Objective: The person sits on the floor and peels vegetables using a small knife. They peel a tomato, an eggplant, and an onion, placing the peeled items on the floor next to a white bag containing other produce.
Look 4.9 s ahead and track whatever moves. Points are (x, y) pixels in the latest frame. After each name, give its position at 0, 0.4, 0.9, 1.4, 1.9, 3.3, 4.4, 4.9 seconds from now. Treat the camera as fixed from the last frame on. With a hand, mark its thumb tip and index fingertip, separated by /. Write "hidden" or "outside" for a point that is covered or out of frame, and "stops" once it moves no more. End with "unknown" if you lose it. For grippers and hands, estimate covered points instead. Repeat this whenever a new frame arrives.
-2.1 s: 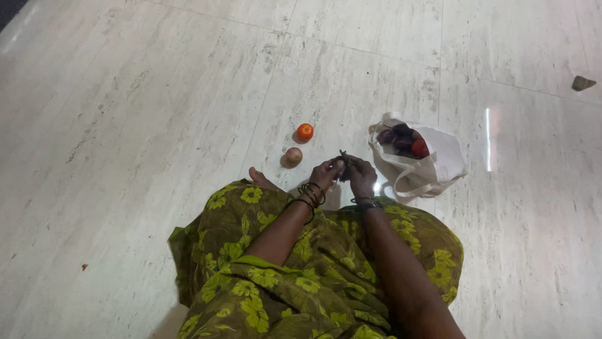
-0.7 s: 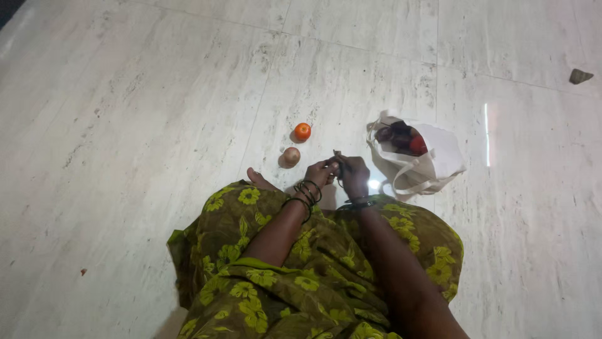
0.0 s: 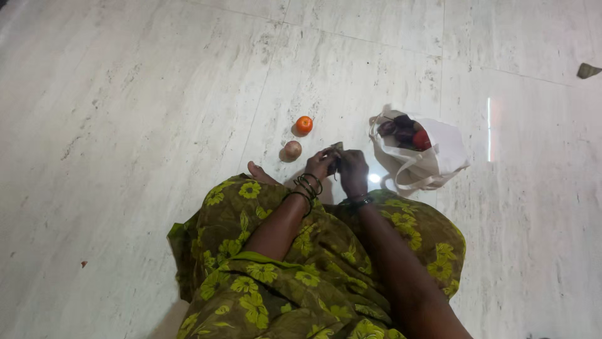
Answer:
small purple eggplant with long stem: (333, 164) (339, 160) (335, 159) (320, 145) hidden (315, 147) stops
small dark green cloth: (337, 153) (347, 149) (337, 145) (353, 148) (402, 135) (401, 127) (355, 136) (351, 155)
red tomato: (421, 139) (421, 139) (421, 139) (421, 139) hidden (391, 138) (333, 143) (340, 147)
left hand: (335, 154)/(333, 149) (338, 157)/(340, 152) (334, 154)/(336, 149) (324, 154)/(321, 136) (310, 153)/(319, 145) (338, 165)/(335, 156) (333, 144)/(328, 133) (341, 153)/(336, 132)
right hand: (343, 160)/(339, 150) (351, 156)/(348, 143) (347, 152)/(340, 144) (355, 149)/(357, 148) (412, 141)/(412, 130) (382, 148)/(392, 134) (364, 146)/(365, 133) (352, 148)/(348, 135)

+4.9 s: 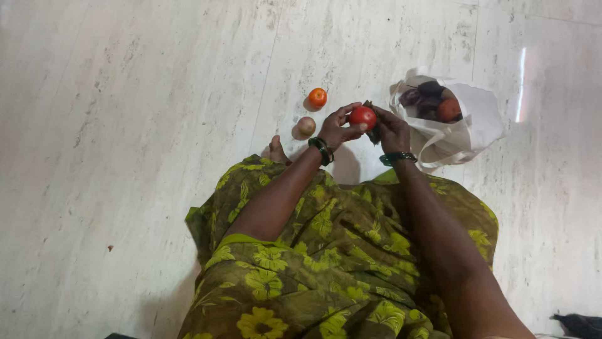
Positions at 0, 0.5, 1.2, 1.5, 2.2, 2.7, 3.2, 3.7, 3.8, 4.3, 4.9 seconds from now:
small dark green cloth: (374, 128) (376, 130) (380, 136) (363, 107) (366, 105) (369, 101) (372, 130) (363, 106) (369, 130) (363, 118) (356, 113)
red tomato: (362, 119) (365, 122) (369, 123) (365, 123) (355, 123) (362, 114) (367, 122) (356, 118) (361, 118) (352, 116) (347, 113)
left hand: (363, 126)/(358, 104) (368, 135)/(365, 105) (371, 137)/(367, 105) (363, 132)/(357, 109) (366, 132)/(360, 109) (348, 114)/(353, 104) (362, 123)/(355, 102) (354, 120)/(347, 104) (359, 121)/(352, 101) (354, 118)/(346, 113) (342, 113)/(346, 112)
right hand: (376, 121)/(371, 106) (380, 122)/(373, 109) (383, 121)/(376, 111) (365, 124)/(359, 115) (366, 127)/(365, 113) (364, 128)/(367, 106) (383, 112)/(370, 105) (369, 120)/(365, 103) (376, 119)/(369, 107) (368, 124)/(366, 106) (343, 142)/(355, 116)

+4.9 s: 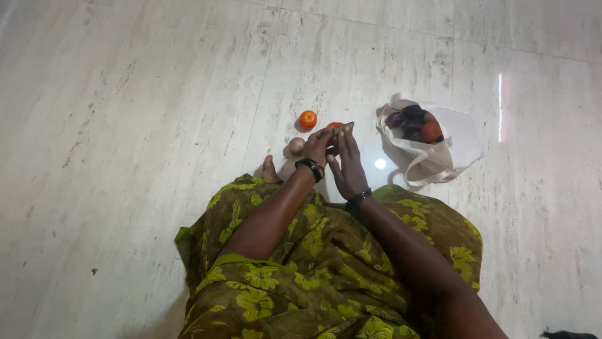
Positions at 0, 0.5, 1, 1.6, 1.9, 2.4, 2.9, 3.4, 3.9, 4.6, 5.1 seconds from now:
small dark green cloth: (344, 130) (345, 132) (346, 129) (348, 137) (349, 138) (346, 135) (353, 149) (356, 151) (356, 152) (355, 139) (352, 137)
red tomato: (335, 130) (338, 147) (339, 144) (339, 142) (338, 141) (339, 142) (344, 148) (347, 148) (347, 149) (353, 150) (353, 147)
left hand: (331, 129)/(335, 128) (336, 136)/(337, 137) (338, 137)/(338, 131) (340, 138)/(342, 138) (341, 138)/(339, 138) (337, 135)/(338, 135) (351, 152)/(343, 140) (354, 156)/(345, 138) (352, 159)/(347, 138) stops
right hand: (332, 157)/(343, 132) (350, 144)/(347, 130) (349, 146)/(346, 132) (351, 149)/(348, 136) (354, 149)/(349, 135) (349, 151)/(344, 136) (357, 143)/(353, 135) (356, 142)/(355, 133) (354, 144)/(352, 139) stops

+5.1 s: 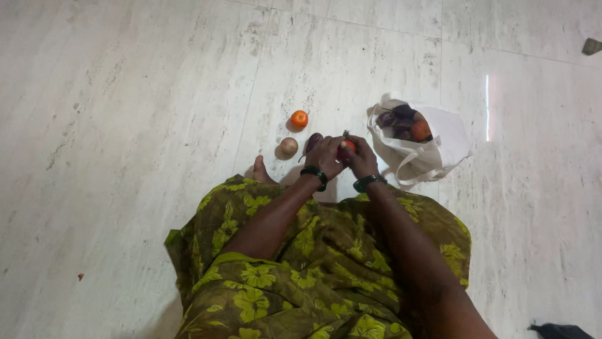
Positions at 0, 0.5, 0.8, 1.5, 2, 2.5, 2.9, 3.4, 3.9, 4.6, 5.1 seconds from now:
small dark green cloth: (346, 137) (336, 140) (350, 141) (344, 139) (351, 155) (351, 137) (339, 138) (339, 137) (344, 129) (351, 131) (345, 130)
red tomato: (347, 148) (336, 150) (342, 150) (336, 144) (342, 143) (346, 149) (335, 152) (337, 151) (338, 143) (343, 139) (335, 135)
left hand: (346, 162)/(342, 140) (342, 156)/(332, 148) (343, 150)/(342, 146) (335, 140)/(332, 144) (339, 140)/(335, 140) (346, 151)/(341, 142) (341, 159)/(333, 144) (337, 154)/(336, 141) (345, 151)/(338, 131) (347, 145)/(339, 136) (338, 135)/(333, 139)
right hand: (344, 144)/(348, 138) (346, 151)/(340, 142) (355, 148)/(353, 138) (350, 148)/(347, 141) (356, 145)/(350, 142) (357, 141)/(350, 138) (341, 150)/(341, 137) (340, 151)/(345, 138) (342, 146)/(348, 130) (356, 139)/(354, 126) (352, 149)/(344, 133)

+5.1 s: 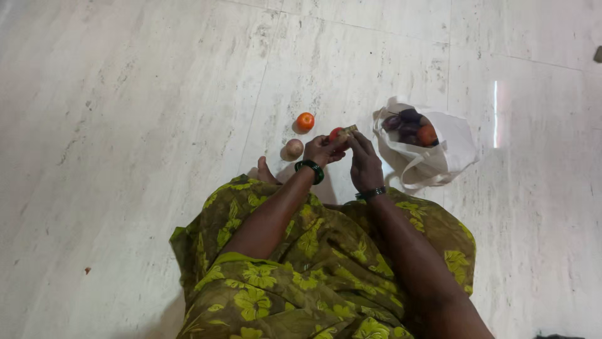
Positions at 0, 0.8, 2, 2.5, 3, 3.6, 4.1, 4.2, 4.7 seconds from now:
red tomato: (339, 137) (347, 142) (349, 153) (351, 151) (352, 150) (342, 139) (338, 136) stops
left hand: (341, 136)/(337, 140) (344, 140)/(340, 141) (349, 165)/(348, 142) (351, 165)/(350, 140) (352, 162)/(350, 138) (347, 139)/(342, 139) (343, 135)/(336, 139) (337, 131)/(333, 137) (336, 132)/(335, 142)
right hand: (356, 151)/(348, 135) (363, 137)/(353, 131) (358, 145)/(357, 139) (355, 142)/(356, 137) (362, 140)/(354, 140) (354, 144)/(353, 128) (351, 149)/(347, 126) (345, 152)/(344, 132) (346, 146)/(346, 131)

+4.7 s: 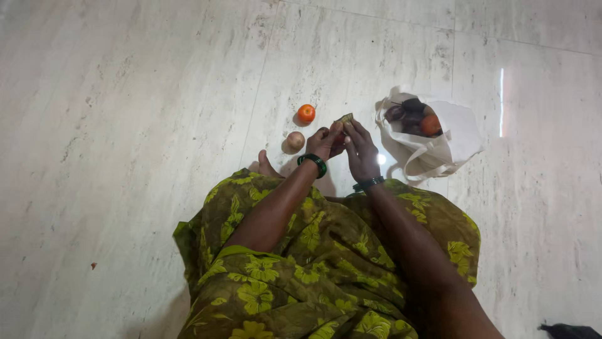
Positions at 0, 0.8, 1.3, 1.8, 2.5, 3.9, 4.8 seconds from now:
small dark green cloth: (346, 121) (348, 124) (352, 127) (358, 145) (351, 138) (418, 123) (384, 141)
red tomato: (339, 130) (343, 139) (341, 136) (347, 131) (281, 121) (290, 126) (290, 126)
left hand: (338, 124)/(337, 135) (346, 134)/(346, 135) (347, 138)/(338, 130) (346, 132)/(338, 123) (283, 119)/(273, 121) (346, 198)/(342, 180) (347, 155)/(344, 152)
right hand: (348, 139)/(348, 123) (357, 134)/(352, 124) (354, 138)/(357, 125) (370, 132)/(355, 135) (356, 135)/(356, 140) (421, 140)/(428, 125) (383, 143)/(377, 138)

